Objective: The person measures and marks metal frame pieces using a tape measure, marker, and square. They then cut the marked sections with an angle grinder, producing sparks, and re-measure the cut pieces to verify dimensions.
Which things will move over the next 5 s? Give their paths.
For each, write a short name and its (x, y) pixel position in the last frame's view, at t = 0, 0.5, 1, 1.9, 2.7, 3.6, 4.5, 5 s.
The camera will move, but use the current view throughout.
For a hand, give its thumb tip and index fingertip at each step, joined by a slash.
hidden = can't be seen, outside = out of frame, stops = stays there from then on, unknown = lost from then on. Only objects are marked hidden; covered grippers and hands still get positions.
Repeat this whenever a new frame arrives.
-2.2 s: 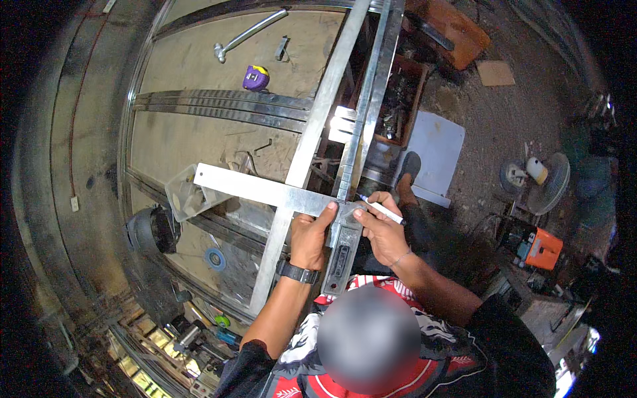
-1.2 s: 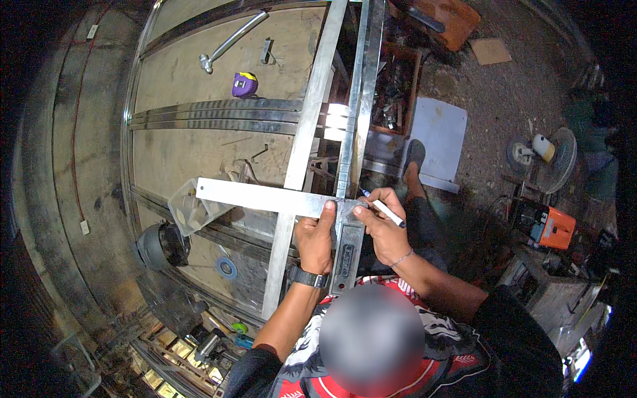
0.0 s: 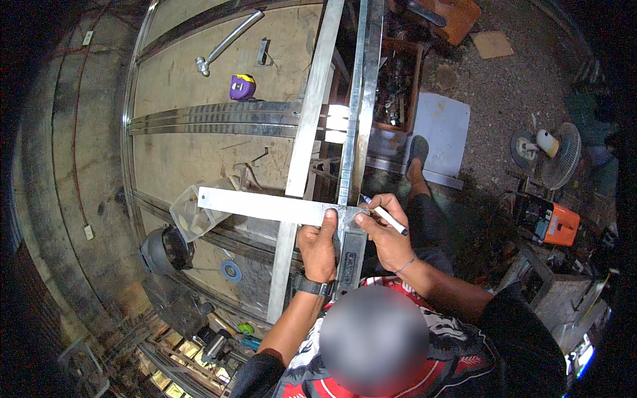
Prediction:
steel try square: (297, 211) (295, 213) (296, 211) (301, 207) (274, 224) (288, 193) (271, 260) (257, 272)
white marker pen: (386, 216) (396, 215) (382, 206) (385, 210) (351, 208) (333, 176) (315, 159) (308, 163)
long narrow metal strip: (353, 111) (353, 112) (354, 108) (343, 80) (327, 88) (327, 88) (298, 168) (271, 192)
left hand: (332, 212)/(340, 218) (330, 212)/(337, 217) (331, 212)/(337, 213) (318, 213)/(333, 217) (317, 259)/(294, 214) (320, 203)/(318, 196) (307, 280)/(303, 263) (289, 289)/(287, 277)
right hand: (358, 218)/(368, 209) (379, 202)/(374, 197) (362, 208)/(365, 204) (357, 215)/(368, 201) (357, 212)/(339, 219) (334, 192)/(318, 195) (319, 177)/(314, 171) (310, 182)/(304, 175)

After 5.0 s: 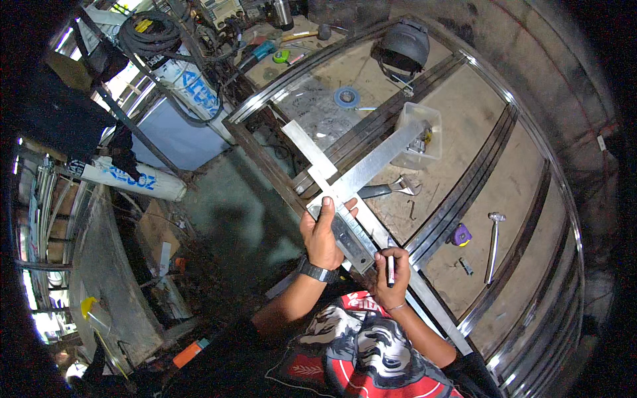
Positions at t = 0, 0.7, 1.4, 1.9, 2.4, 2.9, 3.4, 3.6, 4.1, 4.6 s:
steel try square: (354, 179) (348, 177) (349, 178) (349, 177) (349, 178) (340, 188) (346, 184) (349, 180) (355, 174) (350, 172)
white marker pen: (390, 265) (390, 270) (390, 269) (390, 270) (410, 205) (357, 162) (382, 149) (427, 201) (397, 273) (397, 274)
long narrow metal strip: (408, 293) (408, 290) (405, 297) (405, 298) (391, 284) (385, 286) (391, 283) (389, 284) (413, 299) (411, 303)
right hand: (379, 256)/(385, 255) (379, 259)/(385, 259) (379, 259)/(386, 260) (379, 259)/(386, 259) (395, 204)/(395, 195) (341, 169)/(343, 167) (368, 151)/(368, 148) (415, 197)/(416, 186) (385, 263)/(391, 264) (385, 264)/(392, 265)

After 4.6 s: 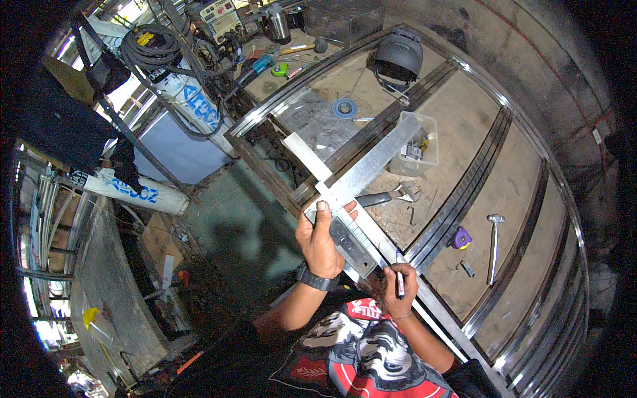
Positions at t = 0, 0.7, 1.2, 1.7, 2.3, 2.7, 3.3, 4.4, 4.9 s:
steel try square: (351, 180) (351, 183) (353, 184) (343, 195) (342, 195) (348, 190) (344, 195) (360, 191) (383, 236)
white marker pen: (400, 279) (400, 280) (402, 273) (366, 161) (357, 163) (368, 157) (358, 166) (396, 274) (397, 285)
long narrow metal strip: (415, 303) (415, 304) (416, 305) (401, 289) (401, 288) (401, 287) (401, 288) (408, 305) (428, 320)
left hand: (321, 203)/(328, 196) (322, 204)/(329, 202) (326, 206)/(331, 204) (328, 205)/(332, 203) (329, 204)/(333, 202) (329, 204)/(334, 203) (328, 204)/(333, 202) (338, 212)/(336, 208) (352, 254)/(353, 249)
right hand: (388, 269)/(395, 270) (388, 271)/(394, 271) (394, 266)/(397, 261) (355, 163)/(350, 168) (344, 166)/(342, 172) (356, 158)/(354, 161) (345, 168)/(342, 174) (394, 274)/(402, 261) (395, 285)/(403, 274)

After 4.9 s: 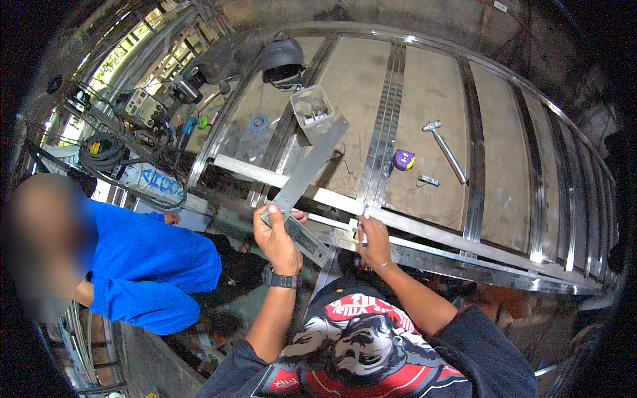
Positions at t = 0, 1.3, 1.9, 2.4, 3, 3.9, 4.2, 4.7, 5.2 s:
steel try square: (297, 185) (401, 156) (383, 140) (383, 151) stops
white marker pen: (363, 231) (476, 287) (462, 263) (479, 252) (467, 245) (456, 272) (439, 307) (444, 317) (445, 233)
left hand: (271, 207)/(276, 206) (402, 189)/(403, 179) (387, 164)/(388, 157) (360, 258)/(385, 285) (427, 246)/(431, 218) (421, 249)/(423, 244) (429, 267)/(428, 279) (435, 301)/(427, 303) (341, 235)/(340, 225)
right hand: (363, 233)/(362, 217) (474, 277)/(481, 272) (464, 259)/(468, 251) (489, 249)/(479, 227) (487, 248)/(462, 222) (466, 257)/(439, 249) (446, 295)/(425, 267) (446, 298)/(421, 271) (456, 212)/(437, 219)

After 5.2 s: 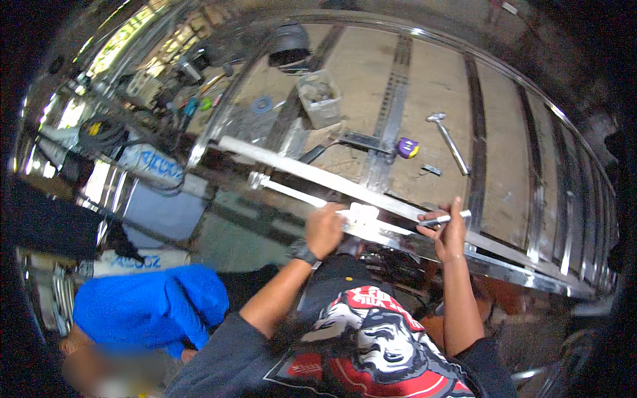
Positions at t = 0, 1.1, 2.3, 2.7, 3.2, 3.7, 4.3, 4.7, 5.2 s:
white marker pen: (446, 219) (399, 162) (391, 168) stops
long narrow metal strip: (398, 230) (349, 216) (299, 187) (306, 189) (306, 189) (306, 189) (306, 189) (333, 202) (324, 209)
teal angle grinder: (190, 106) (190, 106) (190, 106) (190, 106) (185, 114) (167, 170) (186, 222) (183, 214) (185, 193)
left hand: (344, 218)/(343, 208) (285, 188)/(280, 186) (220, 159)/(220, 157) (207, 138)/(207, 131) (191, 130)/(190, 128) (171, 200)/(184, 186) (186, 238)/(202, 222) (226, 159)/(231, 151) (214, 173)/(219, 171)
right hand: (456, 199)/(438, 205) (389, 180)/(397, 173) (256, 199)/(262, 190) (230, 189)/(238, 184) (203, 192)/(211, 188) (189, 190)/(194, 183) (211, 234)/(216, 226) (204, 225)/(215, 230) (197, 209)/(214, 211)

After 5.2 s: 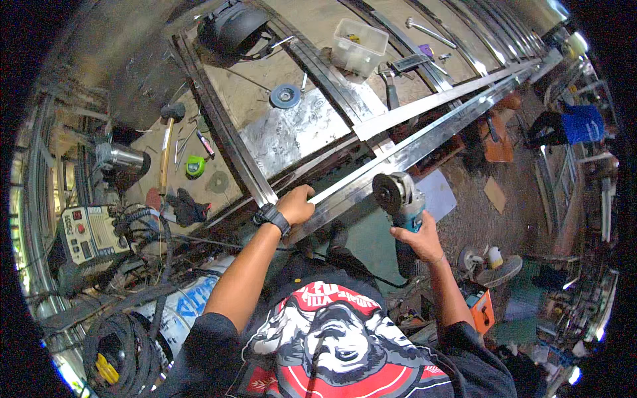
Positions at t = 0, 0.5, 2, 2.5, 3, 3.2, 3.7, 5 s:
long narrow metal strip: (418, 134) (422, 149) stops
left hand: (317, 204)/(311, 202) (338, 220)/(324, 222) (340, 222)/(327, 223) (341, 223)/(330, 224) stops

